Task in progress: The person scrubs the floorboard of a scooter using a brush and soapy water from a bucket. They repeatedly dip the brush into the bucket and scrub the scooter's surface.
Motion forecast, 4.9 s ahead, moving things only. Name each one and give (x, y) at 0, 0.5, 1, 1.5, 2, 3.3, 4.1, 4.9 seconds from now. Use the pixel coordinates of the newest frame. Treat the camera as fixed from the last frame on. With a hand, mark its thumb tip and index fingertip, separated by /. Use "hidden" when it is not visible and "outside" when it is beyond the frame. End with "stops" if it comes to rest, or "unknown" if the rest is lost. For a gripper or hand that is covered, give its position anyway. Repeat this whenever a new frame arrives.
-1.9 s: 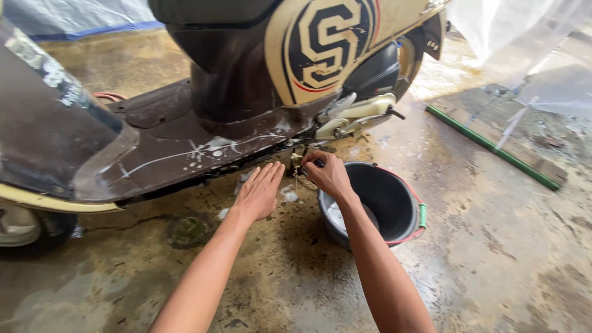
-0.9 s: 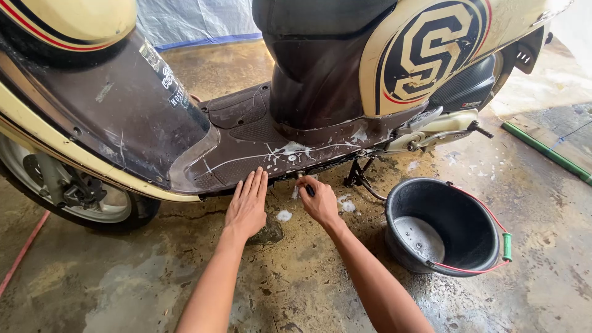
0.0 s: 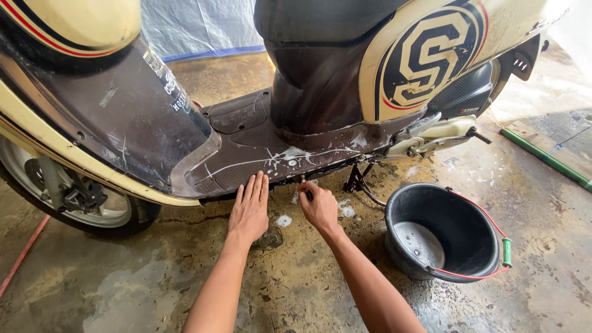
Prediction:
small black-handled brush: (307, 190) (306, 192) (306, 192) (306, 194) (306, 196) (308, 196) (299, 201) (308, 197)
right hand: (304, 195)/(299, 192) (301, 197)/(296, 193) (305, 198)/(300, 195) (306, 201)/(300, 197) (307, 200)/(301, 196) (309, 201)/(301, 197) (299, 208)/(293, 203) (306, 202)/(302, 196)

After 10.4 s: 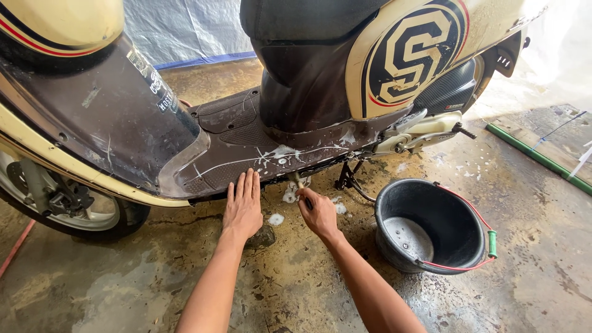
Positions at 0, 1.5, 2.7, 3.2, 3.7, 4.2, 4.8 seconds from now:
right hand: (302, 199)/(297, 195) (302, 199)/(297, 194) (296, 200)/(289, 195) (296, 199)/(290, 194) (295, 203)/(290, 200) (293, 198)/(288, 194) (293, 192)/(288, 188)

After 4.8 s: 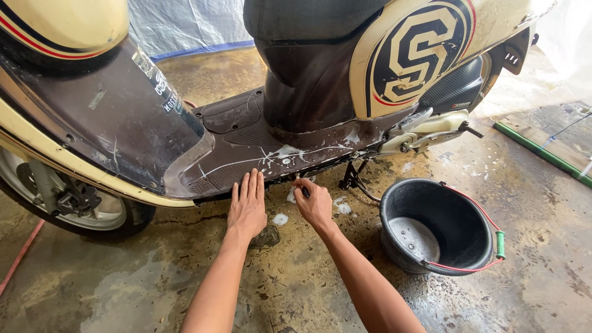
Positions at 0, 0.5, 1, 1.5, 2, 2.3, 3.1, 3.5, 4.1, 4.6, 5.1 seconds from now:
right hand: (298, 190)/(292, 186) (297, 196)/(291, 191) (297, 199)/(295, 195) (301, 200)/(295, 195) (302, 197)/(297, 191) (302, 200)/(298, 196) (301, 199)/(296, 195) (301, 197)/(295, 191) (295, 202)/(288, 196) (292, 201)/(286, 195) (294, 196)/(288, 191)

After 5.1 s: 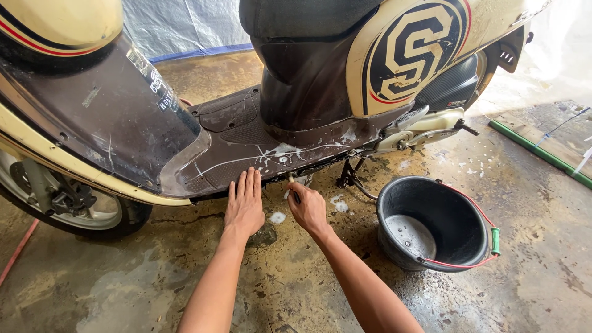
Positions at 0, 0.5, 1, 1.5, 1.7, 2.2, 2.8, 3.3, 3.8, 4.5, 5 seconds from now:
small black-handled brush: (293, 190) (297, 187) (297, 190) (297, 191) (301, 190) (299, 190) (297, 191) (305, 189) (301, 190) (306, 189) (297, 192)
right hand: (292, 194)/(286, 189) (293, 192)/(288, 188) (297, 197)/(293, 194) (298, 199)/(293, 194) (299, 196)/(294, 191) (300, 196)/(292, 195) (295, 198)/(291, 194) (301, 194)/(297, 190) (300, 197)/(296, 193) (303, 195)/(298, 191) (297, 200)/(292, 196)

